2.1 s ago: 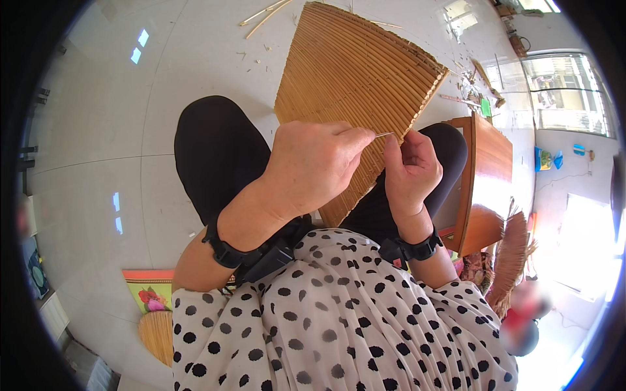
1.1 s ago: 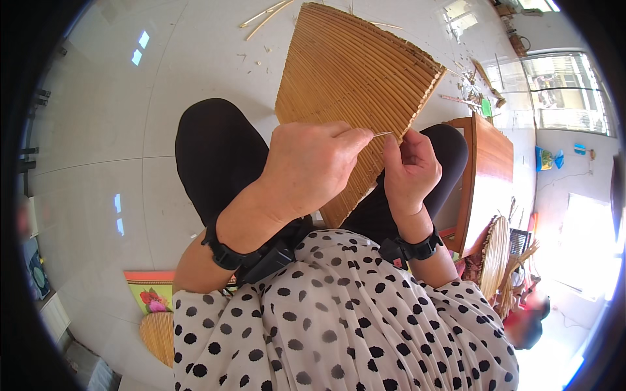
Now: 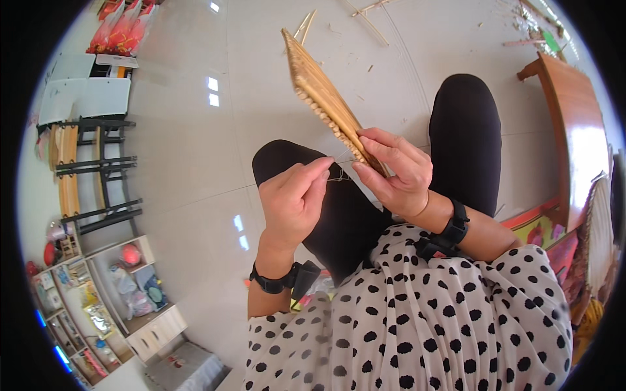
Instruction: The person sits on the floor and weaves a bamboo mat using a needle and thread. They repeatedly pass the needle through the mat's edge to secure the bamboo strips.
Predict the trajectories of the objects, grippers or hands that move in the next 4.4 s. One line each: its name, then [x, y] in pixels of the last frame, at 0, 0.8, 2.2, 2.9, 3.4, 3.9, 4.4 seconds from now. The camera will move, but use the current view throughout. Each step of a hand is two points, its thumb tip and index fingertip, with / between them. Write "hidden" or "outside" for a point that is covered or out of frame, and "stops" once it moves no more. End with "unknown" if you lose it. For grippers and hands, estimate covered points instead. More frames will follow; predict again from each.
woven bamboo mat: [328, 100] [326, 97] [326, 105] [310, 108] [437, 55] [422, 93] [397, 90]
needle with white thread: [341, 163] [330, 164] [325, 166] hidden hidden hidden hidden
left hand: [323, 172]/[329, 160] [319, 169]/[323, 159] [328, 164]/[315, 157] [256, 90]/[251, 83] [407, 132]/[394, 138] [439, 154]/[437, 134] [469, 119]/[470, 108]
right hand: [355, 163]/[363, 140] [347, 171]/[355, 145] [346, 175]/[349, 148] [361, 148]/[357, 127] [409, 99]/[413, 115] [449, 118]/[464, 127] [476, 124]/[486, 144]

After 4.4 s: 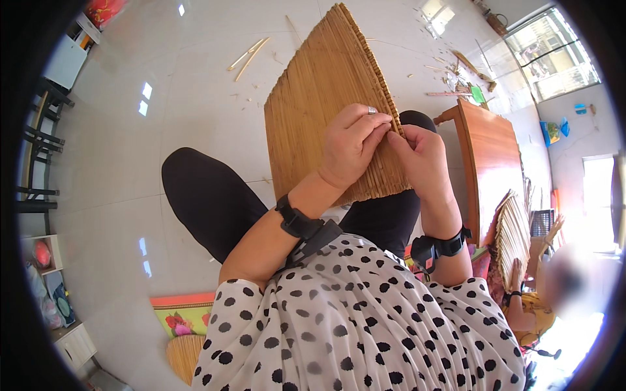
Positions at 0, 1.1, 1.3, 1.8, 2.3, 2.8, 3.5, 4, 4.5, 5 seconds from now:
woven bamboo mat: [328, 103] [338, 103] [325, 105] [311, 104] [293, 99] [292, 94] [303, 108] [296, 110] [298, 112] [288, 114]
needle with white thread: hidden [327, 69] [317, 43] [153, 167] [362, 137] [350, 142] [348, 133] [356, 140] [357, 139] [335, 147]
left hand: [384, 127]/[385, 117] [310, 61]/[329, 62] [311, 54]/[332, 63] [121, 151]/[120, 142] [355, 146]/[351, 144] [346, 147]/[349, 158] [326, 147]/[327, 142] [334, 155]/[338, 152] [333, 156]/[336, 153] [307, 163]/[312, 160]
right hand: [389, 134]/[397, 151] [392, 119]/[395, 132] [383, 123]/[387, 132] [359, 138]/[363, 137] [364, 141]/[366, 136] [361, 146]/[361, 139] [373, 141]/[377, 144] [369, 145]/[374, 148] [369, 147]/[371, 144] [350, 155]/[353, 149]

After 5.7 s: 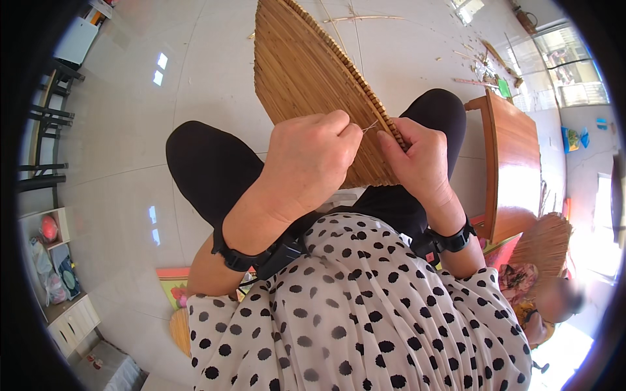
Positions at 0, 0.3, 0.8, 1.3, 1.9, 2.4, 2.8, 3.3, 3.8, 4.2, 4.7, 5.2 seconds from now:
woven bamboo mat: [313, 88] [311, 89] [304, 96] [291, 115] [288, 121] [292, 129] [275, 127] [281, 129] [289, 131] [288, 133] [279, 130] [274, 121]
needle with white thread: [370, 127] [368, 129] [336, 142] [294, 177] [305, 177] [317, 167] [291, 189] [282, 201] [284, 201] [288, 201] [293, 200] [289, 196]
left hand: [338, 145]/[336, 148] [337, 145]/[334, 150] [315, 156]/[321, 149] [277, 186]/[287, 177] [287, 193]/[301, 174] [299, 186]/[311, 167] [281, 198]/[286, 190] [271, 214]/[273, 207] [274, 210]/[277, 202] [282, 201]/[283, 198] [286, 192]/[283, 192] [285, 194]/[284, 195]
right hand: [381, 136]/[383, 129] [380, 137]/[383, 130] [349, 147]/[360, 150] [324, 200]/[321, 163] [332, 200]/[322, 163] [336, 192]/[324, 160] [314, 208]/[306, 173] [314, 210]/[307, 175] [316, 212]/[308, 177] [315, 212]/[306, 179] [315, 209]/[308, 175] [316, 212]/[305, 178]

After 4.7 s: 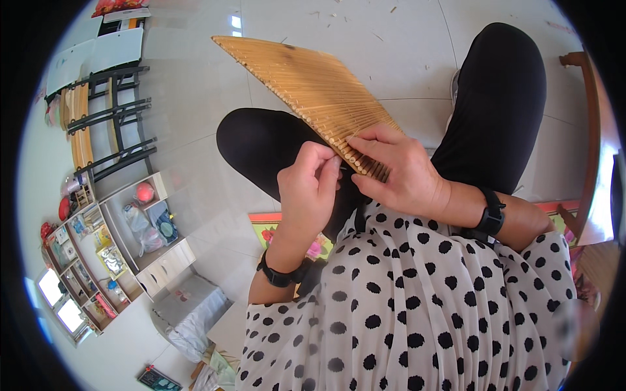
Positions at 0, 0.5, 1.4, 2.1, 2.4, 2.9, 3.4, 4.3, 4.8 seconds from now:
woven bamboo mat: [315, 96] [308, 87] [320, 102] outside [420, 26] [398, 17] [379, 11] [315, 22] [296, 57]
needle with white thread: [341, 166] [338, 162] hidden hidden hidden hidden hidden [369, 52] [357, 100]
left hand: [335, 158]/[331, 157] [332, 160]/[332, 162] [284, 101]/[305, 76] [397, 36]/[384, 36] [446, 72]/[438, 68] [448, 39]/[448, 34] [419, 25]/[424, 30] [364, 19]/[379, 45] [354, 65]/[351, 101]
right hand: [362, 177]/[354, 140] [364, 181]/[350, 144] [367, 168]/[358, 136] outside/[456, 13] [468, 1]/[484, 25] [465, 10]/[483, 37] [435, 10]/[459, 28] [368, 10]/[405, 20] [349, 40]/[374, 43]

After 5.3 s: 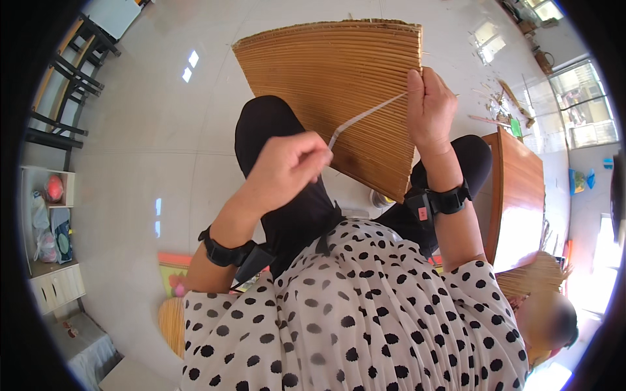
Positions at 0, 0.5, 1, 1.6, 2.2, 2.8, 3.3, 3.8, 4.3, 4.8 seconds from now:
woven bamboo mat: [347, 96] [361, 116] [374, 109] [366, 118] [359, 115] [363, 117] [362, 111] [361, 105] stops
needle with white thread: [342, 129] [369, 82] [182, 84] [256, 70] [247, 55] [381, 100] [395, 109] stops
left hand: [326, 156]/[323, 164] [337, 72]/[346, 68] [153, 66]/[161, 61] [248, 58]/[255, 58] [240, 62]/[252, 49] [355, 110]/[354, 106] [380, 117]/[383, 111] [383, 117]/[382, 115] [380, 117]/[382, 112] [376, 116]/[378, 112]
right hand: [408, 72]/[416, 89] [409, 79]/[412, 93] [432, 87]/[431, 101] [421, 90]/[424, 105] [405, 111]/[408, 105] [410, 112]/[414, 111] [412, 115]/[414, 114] [409, 114]/[412, 114] [407, 114]/[410, 113] [402, 115]/[407, 113]

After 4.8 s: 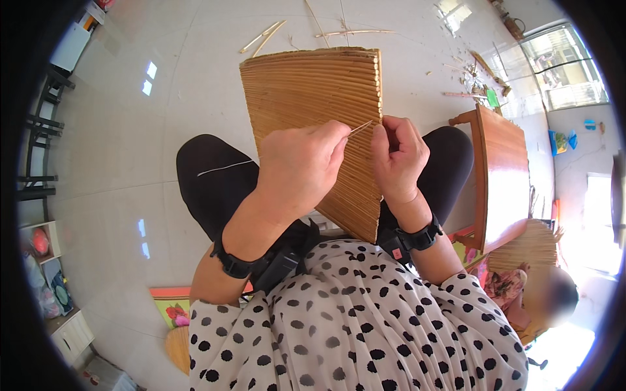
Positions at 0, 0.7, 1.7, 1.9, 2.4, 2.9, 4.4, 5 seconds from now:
woven bamboo mat: [318, 117] [286, 119] [269, 136] [269, 136] [270, 136] [266, 136] [249, 126] [265, 139]
needle with white thread: [360, 128] [305, 155] [271, 185] [272, 185] [274, 185] [272, 182] [297, 133] [312, 67]
left hand: [341, 139]/[343, 133] [284, 169]/[287, 161] [257, 204]/[259, 194] [259, 201]/[261, 192] [263, 191]/[266, 183] [261, 194]/[262, 186] [260, 174]/[250, 140] [249, 73]/[245, 55]
right hand: [373, 126]/[379, 123] [320, 154]/[331, 148] [295, 186]/[303, 169] [294, 188]/[302, 169] [294, 187]/[302, 166] [296, 182]/[305, 161] [282, 172]/[289, 158] [318, 84]/[320, 78]

